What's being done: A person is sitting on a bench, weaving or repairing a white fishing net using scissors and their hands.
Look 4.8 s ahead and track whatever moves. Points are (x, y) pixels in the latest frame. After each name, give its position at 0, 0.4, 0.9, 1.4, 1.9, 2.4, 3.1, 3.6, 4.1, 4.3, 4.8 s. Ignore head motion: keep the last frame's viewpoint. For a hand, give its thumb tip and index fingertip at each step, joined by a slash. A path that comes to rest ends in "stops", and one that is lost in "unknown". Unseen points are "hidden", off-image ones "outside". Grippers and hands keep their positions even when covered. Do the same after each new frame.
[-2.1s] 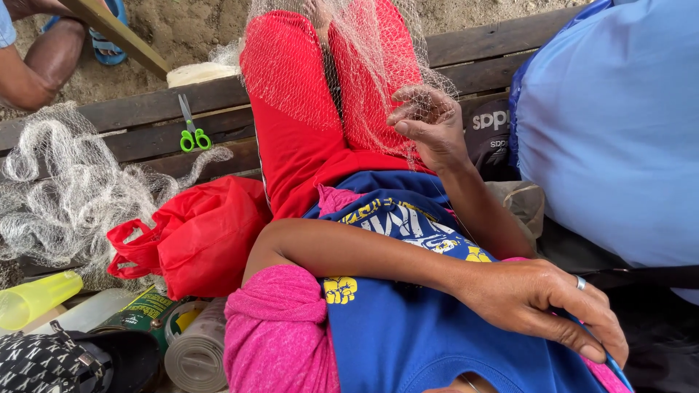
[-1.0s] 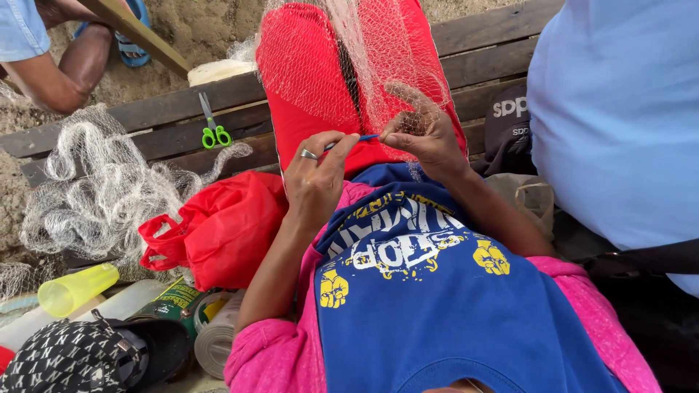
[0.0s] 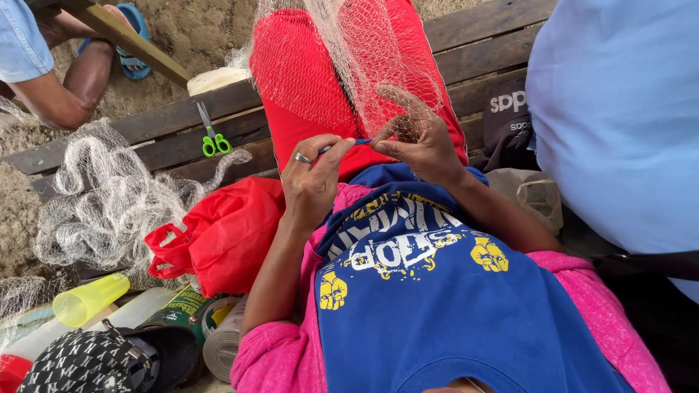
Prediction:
white fishing net: (360, 66) (358, 67) (359, 67) (359, 69) (354, 69) (351, 64) (344, 67) (333, 67) (324, 67) (328, 67) (322, 71)
blue netting needle: (343, 145) (360, 152) (376, 154) (390, 152) (349, 147) (310, 142) (247, 277) hidden hidden hidden hidden
left hand: (337, 150)/(352, 142) (349, 153)/(361, 152) (376, 156)/(381, 147) (392, 151)/(390, 149) (354, 125)/(369, 115) (349, 129)/(359, 130) (264, 286)/(262, 272) (298, 212)/(318, 189) (304, 220)/(323, 207) (308, 220)/(323, 206) (306, 214)/(322, 202)
right hand: (373, 147)/(383, 86) (370, 162)/(371, 94) (373, 160)/(377, 97) (372, 149)/(385, 74) (378, 129)/(368, 81) (373, 127)/(364, 83) (355, 140)/(358, 83) (346, 133)/(348, 82) (328, 143)/(329, 93) (334, 139)/(338, 91) (339, 140)/(333, 96)

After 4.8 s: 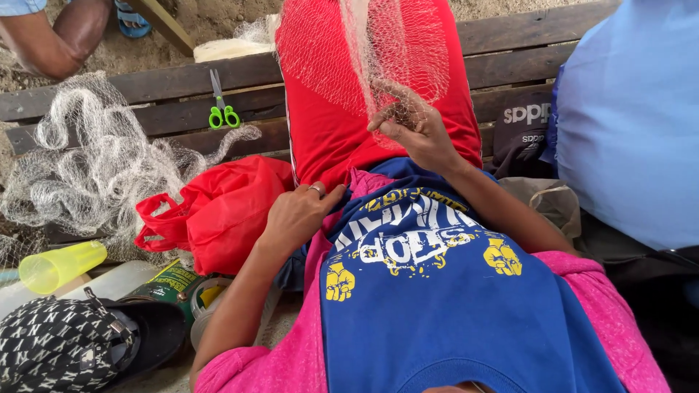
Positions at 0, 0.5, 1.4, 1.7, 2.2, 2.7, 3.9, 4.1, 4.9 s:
white fishing net: (371, 52) (383, 53) (389, 64) (392, 64) (399, 61) (399, 61) stops
blue netting needle: hidden hidden (357, 132) (357, 131) (364, 143) (381, 147) (388, 159) (387, 159) (385, 187)
left hand: (323, 200)/(341, 190) (322, 215)/(345, 194) (389, 132)/(387, 132) (389, 132)/(387, 134) (391, 144)/(386, 118) (397, 131)/(396, 117) (405, 132)/(409, 129) (400, 145)/(403, 143) (412, 168)/(416, 170)
right hand: (376, 126)/(378, 80) (385, 116)/(398, 69) (389, 140)/(412, 79) (391, 139)/(413, 77) (408, 123)/(423, 70) (411, 124)/(431, 68) (420, 128)/(427, 75) (413, 134)/(429, 77) (409, 134)/(429, 89)

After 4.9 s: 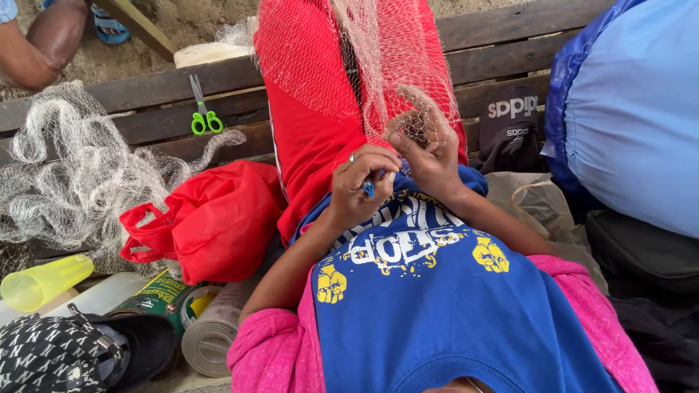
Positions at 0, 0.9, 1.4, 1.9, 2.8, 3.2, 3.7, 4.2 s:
white fishing net: (380, 63) (386, 59) (385, 58) (397, 49) (405, 55) (410, 52) (406, 53) (402, 55)
blue netting needle: (368, 188) (374, 191) (375, 190) (384, 176) (408, 181) (408, 174) (409, 173) (419, 183)
left hand: (394, 168)/(398, 170) (395, 172)/(400, 171) (400, 169)/(405, 173) (410, 151)/(418, 155) (422, 153)/(432, 151) (416, 146)/(427, 143) (423, 143)/(432, 143) (433, 153)/(438, 149)
right hand: (389, 134)/(407, 87) (394, 116)/(406, 74) (394, 123)/(406, 80) (440, 94)/(431, 92) (447, 108)/(448, 106) (461, 97)/(461, 95) (455, 99)/(456, 97) (445, 104)/(444, 106)

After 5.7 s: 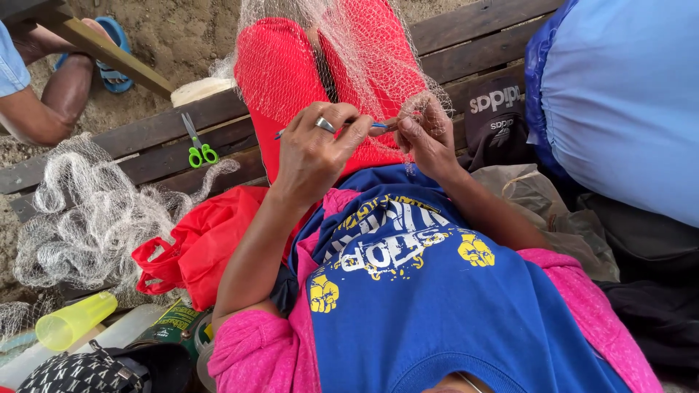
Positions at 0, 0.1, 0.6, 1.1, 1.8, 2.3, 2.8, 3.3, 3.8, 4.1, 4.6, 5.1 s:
white fishing net: (360, 63) (361, 63) (354, 62) (352, 62) (347, 64) (344, 64) (339, 68) (339, 68) (336, 69) (337, 69) (329, 76) (328, 77)
blue netting needle: (344, 127) (345, 124) (351, 128) (349, 134) (300, 127) (308, 159) (273, 205) (227, 266) hidden hidden hidden hidden
left hand: (354, 114)/(365, 123) (347, 119)/(359, 123) (355, 123)/(364, 126) (373, 135)/(385, 137) (336, 118)/(348, 126) (373, 161)/(380, 165) (332, 233)/(343, 235) (234, 270)/(232, 260) (306, 199)/(317, 177) (342, 222)/(360, 205) (348, 217)/(369, 201) (349, 219)/(373, 203)
right hand: (403, 120)/(404, 118) (403, 118)/(404, 117) (398, 122)/(401, 123) (384, 120)/(381, 121) (387, 109)/(385, 115) (381, 112)/(383, 117) (371, 121)/(372, 124) (373, 117)/(371, 122) (373, 115)/(373, 121) (363, 119)/(362, 124) (356, 144)/(353, 135) (356, 151)/(358, 143)

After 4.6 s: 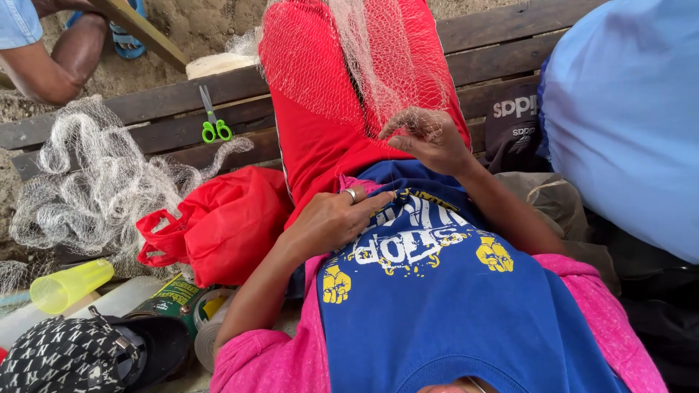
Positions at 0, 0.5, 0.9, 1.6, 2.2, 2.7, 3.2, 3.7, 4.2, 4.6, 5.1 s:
white fishing net: (369, 63) (367, 64) (376, 66) (397, 59) (380, 55) outside outside outside (374, 29) (378, 34) (376, 35)
blue netting needle: hidden hidden hidden (316, 87) (342, 113) stops
green-handled scissors: (212, 118) (212, 118) (212, 118) (212, 118) (210, 116) (220, 106) (200, 111) (323, 101) (372, 125) (370, 129) (368, 133)
left hand: (371, 209)/(394, 196) (373, 211)/(401, 198) (382, 210)/(407, 198) (314, 96)/(314, 78) (223, 131)/(211, 127) (228, 123)/(218, 117) (212, 132)/(200, 116) (332, 134)/(324, 103) (351, 152)/(360, 120) (350, 153)/(357, 122) (352, 157)/(356, 125)
right hand: (387, 136)/(385, 127) (385, 143)/(389, 135) (393, 134)/(399, 131) (410, 95)/(409, 95) (394, 105)/(399, 104) (374, 96)/(379, 94) (371, 94)/(368, 88) (386, 66)/(385, 64) (404, 85)/(403, 85) (405, 91)/(405, 89) (405, 93)/(404, 93)

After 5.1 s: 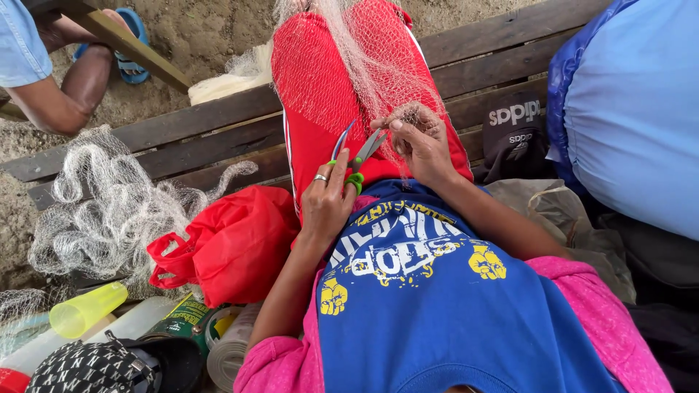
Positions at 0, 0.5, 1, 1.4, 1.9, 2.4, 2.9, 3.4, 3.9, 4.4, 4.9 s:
white fishing net: (360, 68) (371, 76) (371, 79) (369, 79) (368, 76) (364, 78) (360, 81) (353, 80) stops
left hand: (347, 180)/(348, 151) (356, 179)/(355, 150) (353, 171)/(356, 145) (359, 178)/(361, 151) (348, 168)/(349, 144) (349, 168)/(348, 145) (362, 182)/(357, 154) (351, 179)/(350, 152) (339, 175)/(342, 151) (340, 178)/(346, 153) (345, 178)/(352, 156)
right hand: (392, 120)/(392, 119) (391, 127)/(388, 124) (400, 129)/(398, 125) (394, 132)/(391, 128) (392, 128)/(390, 125) (390, 129)/(385, 125) (378, 131)/(377, 126) (369, 138)/(372, 134) stops

